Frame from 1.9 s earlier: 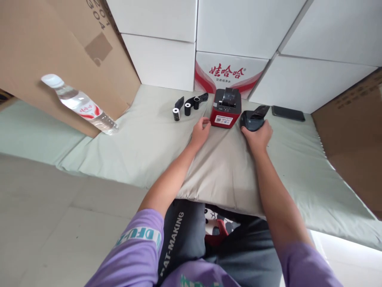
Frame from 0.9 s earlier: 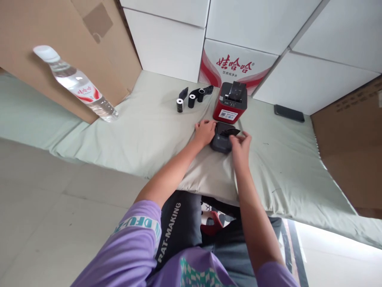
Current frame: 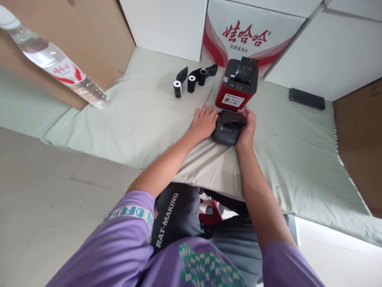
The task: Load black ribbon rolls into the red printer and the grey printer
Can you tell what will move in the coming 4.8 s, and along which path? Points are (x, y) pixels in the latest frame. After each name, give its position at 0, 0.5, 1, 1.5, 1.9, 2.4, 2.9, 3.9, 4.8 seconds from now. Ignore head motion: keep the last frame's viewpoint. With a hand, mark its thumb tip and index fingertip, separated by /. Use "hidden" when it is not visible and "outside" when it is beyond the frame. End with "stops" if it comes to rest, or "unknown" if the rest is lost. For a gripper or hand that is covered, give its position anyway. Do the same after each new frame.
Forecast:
left hand: (216, 116)/(220, 113) (217, 116)/(219, 114) (217, 115)/(220, 114) (215, 113)/(219, 115) (216, 109)/(214, 121) (219, 111)/(218, 120) (213, 116)/(215, 116) (212, 115)/(216, 116) (216, 113)/(218, 120)
right hand: (249, 114)/(243, 110) (252, 112)/(245, 111) (250, 111)/(243, 111) (249, 110)/(243, 111) (249, 109)/(242, 111) (248, 109)/(240, 110) (247, 109)/(240, 110) (231, 117)/(235, 109) (251, 107)/(236, 107)

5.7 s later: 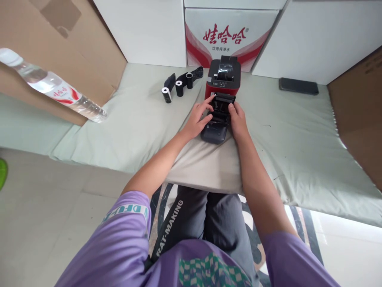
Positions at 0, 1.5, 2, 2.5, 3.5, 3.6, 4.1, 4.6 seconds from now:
black ribbon roll with white core: hidden (220, 119) (224, 103) (160, 87) (170, 95) (173, 94) (171, 99) (169, 100)
left hand: (215, 114)/(215, 112) (213, 121)/(218, 119) (219, 107)/(220, 101) (166, 87)/(159, 83) (175, 91)/(171, 92) (178, 93)/(174, 90) (177, 102)/(169, 96) (178, 93)/(169, 88)

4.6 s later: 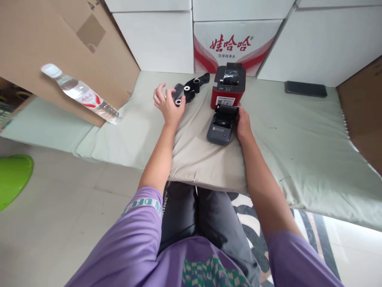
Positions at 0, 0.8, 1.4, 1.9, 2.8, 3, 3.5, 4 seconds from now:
small grey printer: hidden (221, 129) (219, 121) (260, 103) (264, 108) stops
red printer with black lid: (229, 86) (229, 86) (229, 86) (229, 86) (228, 85) (228, 86) (219, 96) (219, 117)
left hand: (186, 97)/(178, 93) (215, 117)/(218, 114) (214, 115)/(216, 115) (212, 115)/(214, 116) (222, 95)/(212, 80) (228, 94)/(218, 76) (220, 115)/(203, 87) (208, 119)/(207, 104)

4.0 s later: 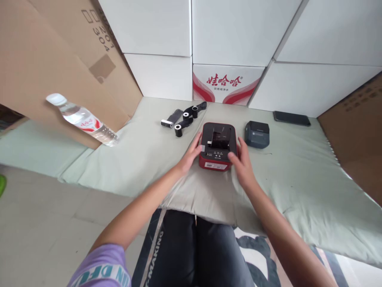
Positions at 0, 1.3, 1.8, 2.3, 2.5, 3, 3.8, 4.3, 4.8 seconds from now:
black ribbon roll with printed tail: hidden (220, 138) (220, 138) (220, 138) (222, 139) (222, 137) (160, 96) (172, 106) (192, 115)
left hand: (206, 146)/(205, 130) (205, 147)/(207, 123) (205, 140)/(209, 129) (213, 136)/(219, 139) (216, 139)/(214, 144) (219, 139)/(223, 139) (166, 80)/(162, 93) (180, 99)/(171, 101) (198, 116)/(191, 114)
right hand: (225, 151)/(235, 133) (238, 138)/(232, 126) unknown

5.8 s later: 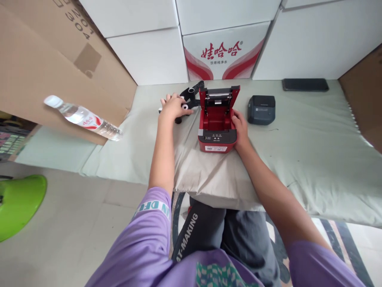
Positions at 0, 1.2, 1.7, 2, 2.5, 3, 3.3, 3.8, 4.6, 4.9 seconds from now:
black ribbon roll with white core: (178, 120) (177, 117) (185, 83) (212, 115) (218, 123) (220, 124) (221, 127) (221, 127) hidden hidden
left hand: (195, 108)/(187, 107) (182, 120)/(176, 116) (184, 82)/(180, 73) (213, 120)/(220, 113) (219, 124)/(222, 124) (224, 130)/(220, 130) (217, 127)/(217, 133) (224, 119)/(221, 126) (226, 110)/(220, 120) (210, 111)/(208, 110)
right hand: (233, 115)/(229, 110) (232, 115)/(229, 111) (232, 115)/(229, 111) (232, 114)/(228, 111) (233, 116)/(228, 111) (233, 116)/(233, 106) (235, 116)/(235, 99) (236, 115)/(236, 96) (239, 115)/(230, 111) (231, 120)/(231, 106)

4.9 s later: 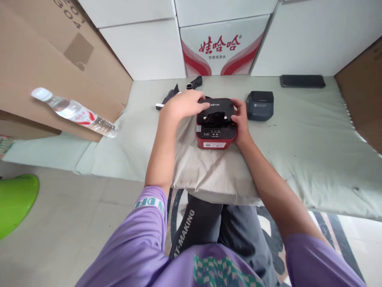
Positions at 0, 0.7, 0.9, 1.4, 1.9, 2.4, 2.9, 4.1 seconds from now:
red printer with black lid: (216, 124) (215, 125) (216, 125) (227, 87) stops
left hand: (209, 105)/(207, 105) (209, 99)/(211, 103) (204, 101)/(206, 99) (214, 87)/(218, 70) (215, 86)/(222, 75) (190, 79)/(195, 68) (220, 116)/(218, 94) (213, 113)/(215, 108)
right hand: (229, 115)/(229, 101) (228, 118)/(229, 98) (230, 118)/(230, 101) (220, 107)/(242, 71) (222, 103)/(239, 77) (249, 98)/(267, 80) (243, 95)/(246, 87) (241, 117)/(266, 96)

